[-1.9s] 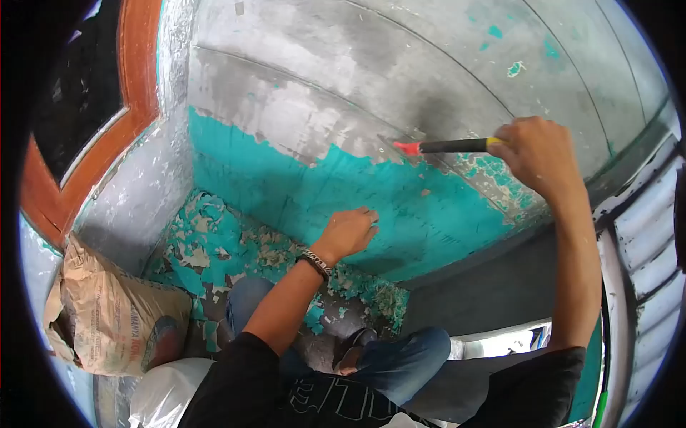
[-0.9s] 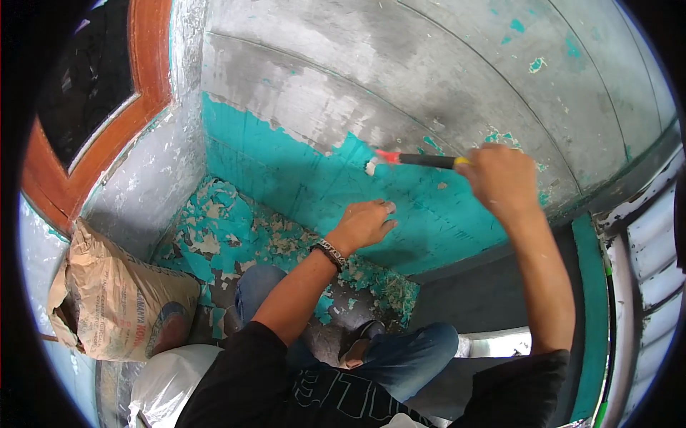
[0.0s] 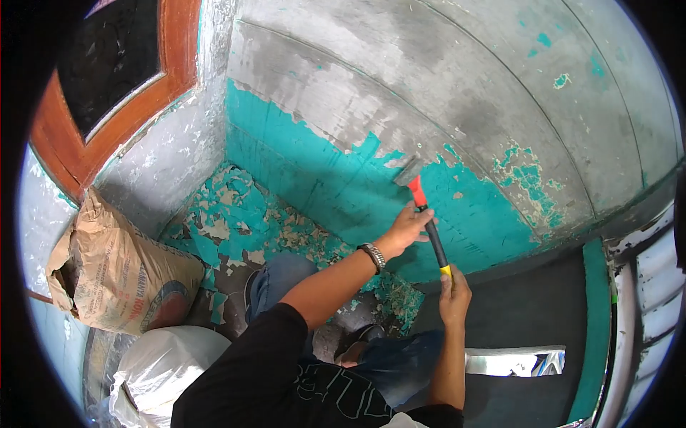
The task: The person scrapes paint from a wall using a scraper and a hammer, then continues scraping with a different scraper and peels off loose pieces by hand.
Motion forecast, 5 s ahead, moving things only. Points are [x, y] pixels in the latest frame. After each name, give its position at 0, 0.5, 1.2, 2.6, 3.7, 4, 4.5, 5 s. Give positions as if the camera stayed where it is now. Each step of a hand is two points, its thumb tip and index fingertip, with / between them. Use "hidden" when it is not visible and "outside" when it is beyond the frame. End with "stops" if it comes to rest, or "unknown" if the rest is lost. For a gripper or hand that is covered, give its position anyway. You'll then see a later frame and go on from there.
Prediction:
long scraper with red neck and black-and-yellow handle: [432, 232] [428, 225] [410, 221] [407, 223] [413, 237] [418, 237] stops
left hand: [430, 208]/[427, 209] [427, 197]/[423, 200] [409, 192]/[403, 195] [407, 189]/[399, 196] [421, 234]/[400, 217] [426, 239]/[405, 219] [426, 239]/[409, 221] [426, 232]/[418, 227]
right hand: [445, 272]/[448, 262] [441, 262]/[446, 249] [420, 260]/[426, 246] [416, 263]/[419, 246] [421, 276]/[429, 259] [425, 274]/[432, 259] [428, 276]/[435, 260] [433, 274]/[439, 257]

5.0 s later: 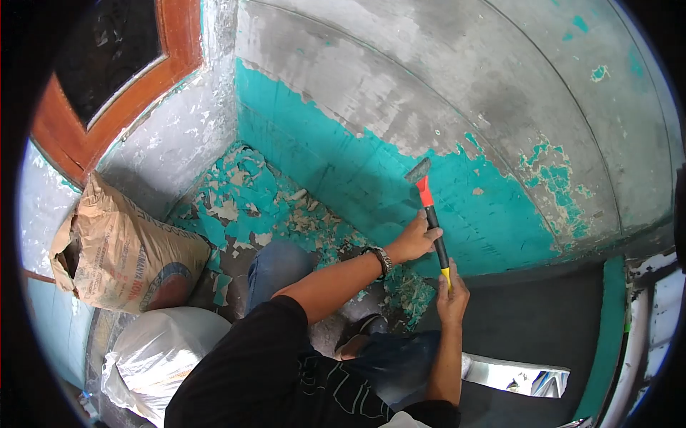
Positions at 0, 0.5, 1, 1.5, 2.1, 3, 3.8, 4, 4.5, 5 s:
long scraper with red neck and black-and-yellow handle: [436, 234] [386, 176] [429, 219] [407, 193] [348, 160] [355, 167] [367, 173] [411, 213] [404, 230] [371, 197]
left hand: [440, 230]/[432, 223] [388, 165]/[381, 164] [435, 210]/[425, 208] [410, 180]/[401, 180] [349, 138]/[348, 142] [359, 145]/[357, 148] [367, 150]/[364, 153] [415, 184]/[414, 189] [414, 240]/[414, 221] [361, 211]/[361, 190]
right hand: [443, 276]/[452, 258] [412, 216]/[414, 194] [435, 265]/[444, 246] [422, 242]/[429, 218] [400, 408]/[392, 406] outside [384, 424]/[376, 422] [439, 391]/[445, 384] [410, 234]/[404, 233] [386, 206]/[391, 194]

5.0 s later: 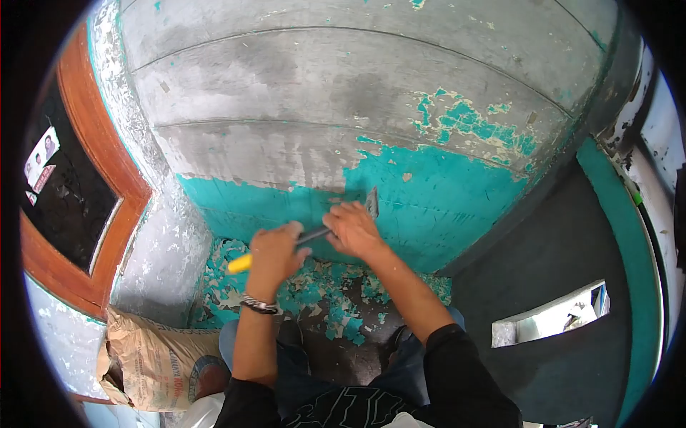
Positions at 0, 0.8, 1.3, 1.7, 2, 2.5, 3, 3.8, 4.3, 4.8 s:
long scraper with red neck and black-and-yellow handle: [311, 235] [312, 179] [296, 184] [410, 220] [442, 238] [449, 224] [453, 196] [422, 213] [431, 197] [436, 209]
left hand: [306, 250]/[296, 234] [239, 176]/[242, 183] [214, 198]/[211, 189] [397, 296]/[373, 272] [419, 325]/[434, 289] [354, 278]/[349, 232] [334, 283]/[330, 248] [394, 276]/[390, 258] [397, 241]/[391, 251] [408, 260]/[405, 273]
right hand: [331, 235]/[329, 224] [335, 180]/[341, 171] [313, 190]/[312, 175] [427, 238]/[402, 214] [438, 248]/[438, 230] [439, 241]/[458, 221] [441, 215]/[463, 194] [412, 223]/[437, 203] [430, 189]/[456, 175] [433, 205]/[460, 186]

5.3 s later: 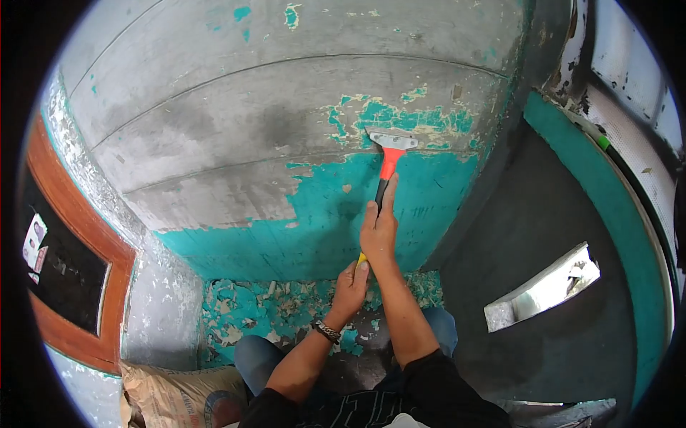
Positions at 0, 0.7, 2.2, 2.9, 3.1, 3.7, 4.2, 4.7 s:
long scraper with red neck and black-and-yellow handle: [378, 207] [413, 135] [394, 220] [396, 173] [395, 206] [392, 211] [403, 181] [418, 201]
left hand: [363, 261]/[368, 272] [391, 207]/[394, 224] [383, 260]/[382, 272] [372, 214]/[365, 228] [384, 241]/[382, 253] [382, 249]/[381, 262] [384, 220]/[374, 230] [399, 233]/[387, 242]
right hand: [372, 202]/[397, 175] [406, 131]/[435, 105] [401, 171]/[413, 147] [417, 124]/[434, 105] [405, 148]/[422, 124] [400, 162]/[415, 137] [423, 130]/[442, 112] [439, 154]/[459, 138]

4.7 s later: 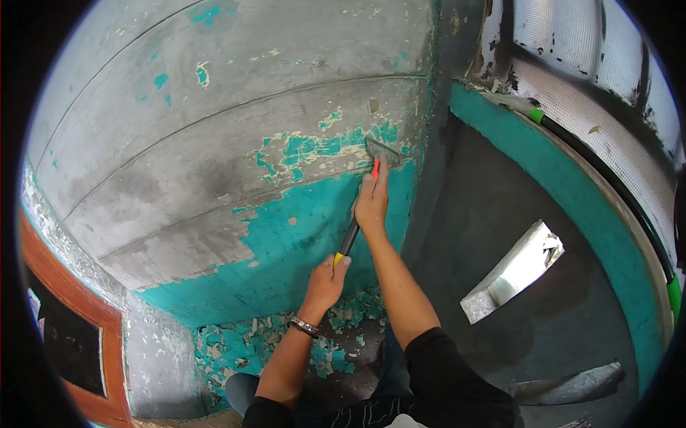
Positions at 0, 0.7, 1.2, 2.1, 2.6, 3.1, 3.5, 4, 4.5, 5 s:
long scraper with red neck and black-and-yellow handle: [358, 219] [358, 224] [346, 266] [392, 200] [310, 206] [410, 224] [414, 223] [350, 244] [289, 270] [302, 261]
left hand: [346, 253]/[338, 264] [343, 266]/[333, 269] [337, 320]/[331, 309] [330, 345]/[322, 320] [330, 342]/[323, 318] [327, 349]/[320, 328] [328, 347]/[321, 328] [333, 334]/[320, 308] [282, 318]/[270, 305] [289, 307]/[277, 291]
right hand: [371, 169]/[387, 149] [369, 178]/[384, 161] [343, 255]/[341, 242] [380, 203]/[363, 190] [308, 212]/[286, 207] [395, 223]/[392, 206] [398, 222]/[395, 203] [340, 239]/[339, 226] [300, 238]/[286, 251] [316, 228]/[302, 242]

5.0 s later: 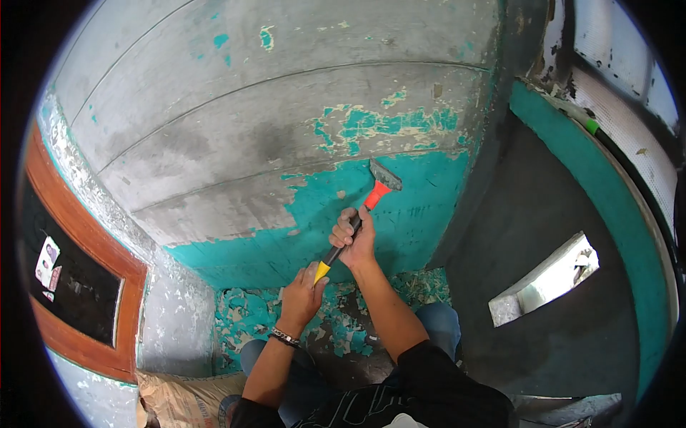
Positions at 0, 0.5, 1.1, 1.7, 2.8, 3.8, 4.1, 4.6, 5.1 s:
long scraper with red neck and black-and-yellow handle: [346, 235] [365, 227] [385, 211] [364, 229] [371, 202] [339, 207] stops
left hand: [325, 279]/[316, 262] [340, 269]/[331, 250] [353, 248]/[347, 226] [352, 289]/[346, 274] [336, 328]/[330, 311] [328, 321]/[321, 303] [324, 324]/[317, 305] [325, 320]/[317, 304] [326, 319]/[318, 303]
right hand: [365, 204]/[349, 216] [387, 198]/[370, 209] [412, 186]/[394, 190] [360, 232]/[349, 229] [362, 204]/[366, 191] [328, 211]/[334, 194] stops

